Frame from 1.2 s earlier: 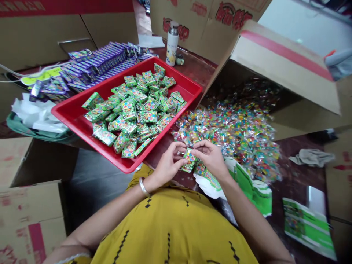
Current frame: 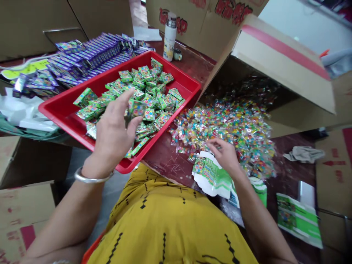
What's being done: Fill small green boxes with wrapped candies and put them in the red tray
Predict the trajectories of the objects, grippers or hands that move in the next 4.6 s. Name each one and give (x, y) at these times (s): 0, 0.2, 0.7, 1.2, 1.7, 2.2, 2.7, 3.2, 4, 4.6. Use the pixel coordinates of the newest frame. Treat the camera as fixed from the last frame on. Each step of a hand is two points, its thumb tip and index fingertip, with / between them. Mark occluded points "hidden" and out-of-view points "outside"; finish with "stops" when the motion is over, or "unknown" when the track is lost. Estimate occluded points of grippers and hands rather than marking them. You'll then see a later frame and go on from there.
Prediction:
small green candy box: (200, 165) (201, 165) (201, 165) (202, 169) (197, 166) (194, 155) (191, 159) (188, 161) (176, 176) (173, 166)
left hand: (147, 121)/(138, 97) (189, 160)/(190, 138) (197, 175)/(199, 153) (203, 168)/(205, 166) (201, 168)/(202, 170) (193, 156)/(185, 141) (189, 159)/(193, 150) (189, 159)/(186, 148) (177, 172)/(181, 161) (172, 164)/(166, 160)
right hand: (208, 145)/(207, 143) (207, 155)/(206, 153) (201, 163)/(201, 158) (211, 160)/(211, 162) (201, 169)/(205, 168) (200, 153)/(204, 144) (196, 152)/(196, 152) (193, 150)/(196, 152) (182, 167)/(183, 166) (183, 155)/(181, 150)

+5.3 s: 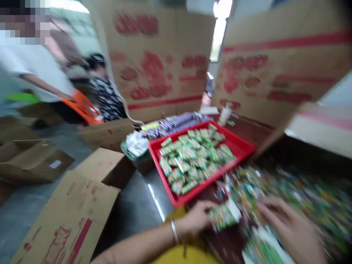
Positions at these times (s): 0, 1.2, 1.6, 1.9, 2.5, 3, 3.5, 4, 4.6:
small green candy box: (223, 216) (238, 230) (232, 226) (236, 229) (231, 222) (171, 156) (156, 154) stops
small green candy box: hidden hidden hidden hidden hidden (258, 247) (260, 246) (249, 241) (237, 208)
left hand: (222, 223)/(221, 212) (237, 224)/(235, 209) (230, 218)/(228, 202) (234, 221)/(233, 202) (235, 215)/(231, 202) (193, 168)/(190, 149) outside/(252, 241) (248, 235)/(255, 239) (240, 213)/(241, 217)
right hand: (257, 201)/(258, 203) (240, 216)/(242, 215) (234, 207)/(238, 209) (238, 204)/(243, 212) (230, 234)/(233, 201) (271, 233)/(270, 228) (256, 240)/(261, 236) (261, 232)/(262, 233) (249, 220)/(254, 210)

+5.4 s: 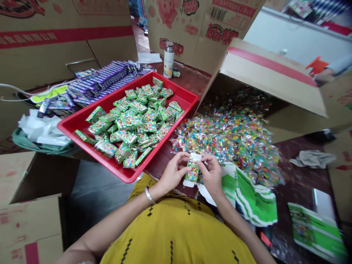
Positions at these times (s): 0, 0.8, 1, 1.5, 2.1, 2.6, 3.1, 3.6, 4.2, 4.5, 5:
small green candy box: (192, 170) (188, 178) (183, 177) (177, 160) (188, 163) (191, 166) (190, 165) (187, 163) (96, 130) (99, 132) (99, 132)
clear-wrapped candy packet: hidden hidden (184, 147) (192, 142) hidden hidden hidden hidden hidden hidden hidden
left hand: (192, 169)/(191, 158) (187, 173)/(191, 163) (182, 173)/(181, 167) (177, 168)/(176, 160) (188, 163)/(186, 154) (190, 167)/(186, 155) (187, 168)/(186, 153) (184, 163)/(183, 152) (120, 135)/(97, 116) (200, 183)/(201, 167) (205, 174)/(202, 173)
right hand: (199, 161)/(202, 161) (195, 161)/(195, 168) (186, 151)/(185, 148) (197, 139)/(194, 139) (190, 154)/(188, 152) (192, 156)/(194, 153) (191, 154)/(195, 158) (184, 176)/(185, 152) (209, 154)/(208, 154) (209, 169)/(208, 167) (208, 168)/(212, 170)

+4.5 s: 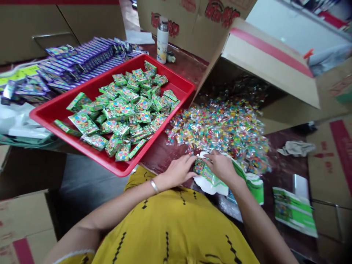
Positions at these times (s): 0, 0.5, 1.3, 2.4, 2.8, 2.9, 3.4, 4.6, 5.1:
small green candy box: (200, 166) (201, 166) (186, 159) (186, 165) (188, 165) (187, 165) (178, 180) (171, 161) (187, 154)
clear-wrapped candy packet: hidden hidden hidden hidden hidden hidden hidden (191, 150) (191, 141)
left hand: (197, 174)/(197, 158) (202, 166)/(198, 164) (191, 161)/(193, 161) (187, 159)/(183, 150) (189, 163)/(187, 151) (189, 163)/(188, 149) (180, 173)/(179, 166) (169, 170)/(170, 165) (185, 163)/(185, 156)
right hand: (204, 160)/(204, 158) (205, 159)/(208, 161) (197, 164)/(198, 152) (193, 151)/(195, 151) (192, 151)/(195, 154) (192, 151)/(195, 155) (186, 175)/(183, 170) (194, 152)/(193, 146) (197, 144)/(194, 144)

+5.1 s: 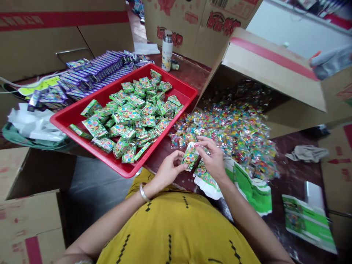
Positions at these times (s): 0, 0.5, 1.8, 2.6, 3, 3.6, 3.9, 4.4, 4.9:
small green candy box: hidden hidden hidden (206, 170) (203, 168) (201, 175) (197, 175) (191, 157) (188, 166)
left hand: (188, 166)/(187, 159) (188, 165)/(187, 147) (189, 163)/(190, 151) (196, 165)/(196, 144) (201, 179)/(200, 157) (195, 181)/(203, 166) (197, 187)/(204, 175) (190, 158)/(185, 148) (188, 164)/(190, 155)
right hand: (200, 148)/(196, 147) (198, 149)/(193, 151) (193, 161)/(193, 155) (213, 157)/(211, 158) (205, 166)/(207, 162) (203, 179)/(201, 173) (199, 188)/(199, 185) (195, 156)/(196, 158) (196, 157)/(196, 158)

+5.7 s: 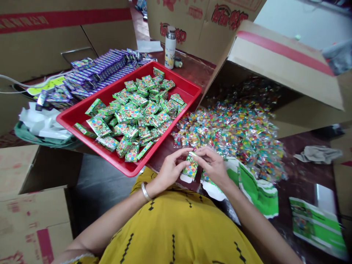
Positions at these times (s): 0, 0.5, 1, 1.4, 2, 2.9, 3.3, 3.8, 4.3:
small green candy box: (190, 167) (190, 166) (190, 154) (191, 157) (193, 161) (172, 117) hidden hidden hidden
small green candy box: hidden hidden hidden hidden hidden (210, 174) (210, 172) (208, 163) (200, 165)
left hand: (191, 164)/(193, 151) (184, 161)/(179, 156) (191, 164)/(190, 155) (192, 159)/(187, 144) (195, 161)/(188, 147) (176, 122)/(172, 109) (203, 177)/(198, 154) (206, 172)/(203, 157) (200, 166)/(204, 160)
right hand: (196, 157)/(196, 159) (198, 143)/(194, 140) (204, 142)/(203, 143) (195, 152)/(192, 144) (197, 149)/(200, 149) (210, 149)/(210, 137) (211, 156)/(212, 158) (217, 155)/(216, 157) (212, 153)/(211, 146)

